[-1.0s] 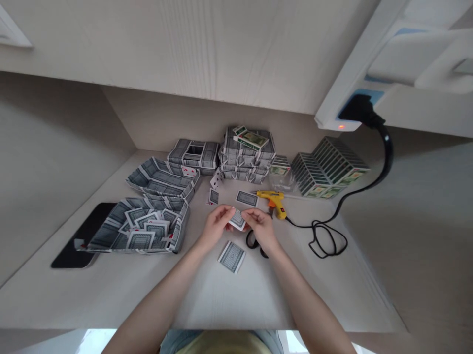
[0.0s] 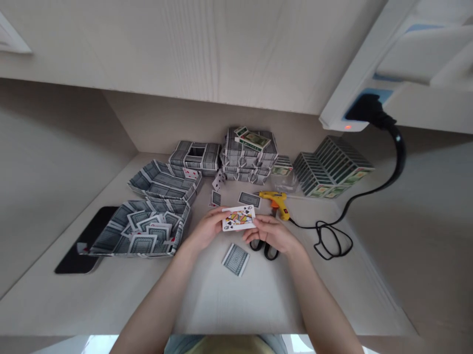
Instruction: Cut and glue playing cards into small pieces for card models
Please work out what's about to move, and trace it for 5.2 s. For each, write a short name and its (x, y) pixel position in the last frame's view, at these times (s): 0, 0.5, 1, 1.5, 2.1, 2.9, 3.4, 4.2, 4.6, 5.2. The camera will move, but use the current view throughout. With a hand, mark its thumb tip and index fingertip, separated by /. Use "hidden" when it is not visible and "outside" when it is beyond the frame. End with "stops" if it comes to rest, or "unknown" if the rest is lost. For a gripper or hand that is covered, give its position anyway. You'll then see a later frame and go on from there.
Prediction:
black-handled scissors: (266, 243) (266, 243) (267, 236) (268, 247) (257, 217) (270, 221) (268, 221) (263, 221) (267, 222) (248, 240)
queen playing card, trimmed to a half: (239, 218) (234, 211) (234, 212) (232, 209) (223, 201) (241, 215) (249, 230) (246, 233) (235, 205) (219, 201)
left hand: (233, 213)/(237, 210) (231, 210)/(232, 209) (232, 211)/(233, 210) (234, 210)/(231, 207) (222, 201)/(221, 200) (239, 214)/(245, 214) (248, 227)/(255, 226) (249, 228)/(256, 233) (228, 204)/(232, 207) (210, 200)/(215, 203)
right hand: (254, 222)/(244, 224) (257, 215)/(261, 223) (264, 239)/(270, 231) (277, 260)/(279, 254) (272, 216)/(252, 211) (287, 242)/(253, 218) (283, 226)/(259, 214) (296, 225)/(255, 225) (280, 222)/(257, 222) (255, 247)/(237, 244)

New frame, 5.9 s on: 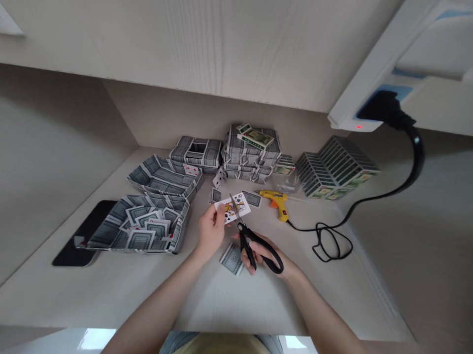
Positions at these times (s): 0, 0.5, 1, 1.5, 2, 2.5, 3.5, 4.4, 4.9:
black-handled scissors: (249, 238) (248, 238) (249, 238) (249, 238) (249, 239) (249, 240) (255, 232) (276, 218) (278, 219)
left hand: (225, 206)/(229, 209) (223, 207)/(228, 207) (223, 207)/(228, 209) (223, 207)/(228, 210) (222, 206)/(228, 207) (222, 206)/(228, 207) (224, 206)/(228, 206) (241, 223)/(244, 217) (259, 203)/(246, 191)
right hand: (251, 244)/(236, 236) (251, 244)/(236, 237) (252, 244)/(236, 238) (251, 247)/(236, 237) (248, 246)/(236, 239) (247, 248)/(236, 240) (252, 240)/(242, 233) (268, 220)/(270, 212) (271, 220)/(269, 214)

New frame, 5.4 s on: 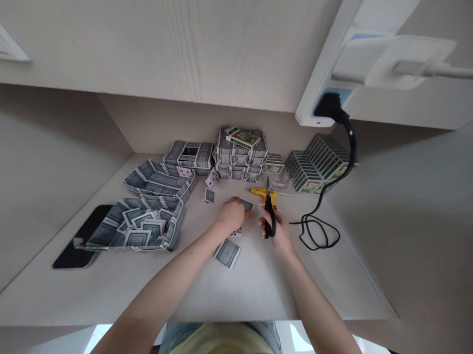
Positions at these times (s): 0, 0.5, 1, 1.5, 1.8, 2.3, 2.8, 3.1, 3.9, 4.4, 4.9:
black-handled scissors: (269, 209) (268, 210) (265, 212) (255, 211) (244, 219) (239, 226) (245, 235) stops
queen playing card with gray back: (244, 205) (245, 208) (243, 211) (229, 206) (220, 201) (224, 208) (235, 215) (237, 219) (244, 216) (244, 217) (243, 220)
left hand: (252, 213)/(245, 207) (249, 219)/(241, 197) (244, 223)/(243, 197) (231, 216)/(233, 192) (215, 204)/(220, 187) (217, 210)/(224, 193) (228, 222)/(234, 201) (234, 227)/(236, 204) (247, 227)/(243, 209) (246, 226)/(240, 208) (247, 225)/(245, 217)
right hand: (264, 210)/(263, 210) (262, 211)/(261, 209) (259, 212)/(259, 211) (255, 222)/(255, 208) (253, 228)/(247, 212) (247, 232)/(240, 219) (241, 239)/(232, 218) (241, 238)/(233, 219) (245, 225)/(248, 208) (247, 226)/(249, 213) (249, 221)/(248, 219)

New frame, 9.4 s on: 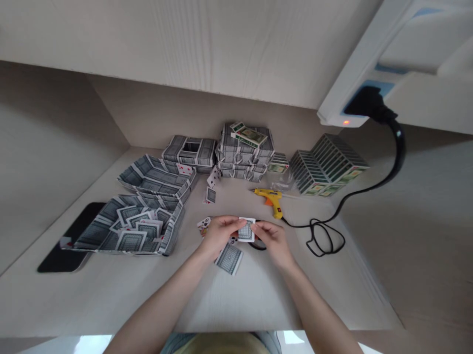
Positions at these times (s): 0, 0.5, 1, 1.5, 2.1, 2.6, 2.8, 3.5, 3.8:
left hand: (247, 221)/(248, 224) (247, 220)/(247, 225) (245, 219)/(243, 226) (241, 219)/(233, 231) (241, 216)/(237, 229) (243, 220)/(237, 231) (242, 219)/(238, 232) stops

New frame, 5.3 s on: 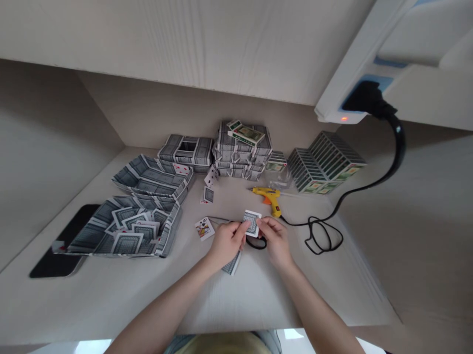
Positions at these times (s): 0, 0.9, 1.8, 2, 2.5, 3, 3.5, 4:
black-handled scissors: (252, 240) (252, 240) (252, 240) (252, 240) (252, 240) (252, 240) (252, 240) (244, 231)
queen playing card with gray back: (251, 223) (249, 234) (247, 243) (246, 243) (244, 242) (239, 230) (242, 220) (234, 211)
left hand: (249, 224)/(244, 243) (247, 226)/(236, 240) (247, 230)/(240, 237) (246, 230)/(240, 237) (245, 227)/(237, 237) (239, 217)/(232, 228) (242, 221)/(243, 218) (231, 206)/(233, 208)
right hand: (259, 221)/(258, 229) (251, 224)/(250, 227) (246, 233)/(246, 239) (246, 232)/(246, 239) (245, 232)/(248, 239) (238, 241)/(240, 223) (253, 227)/(243, 226) (250, 233)/(248, 230)

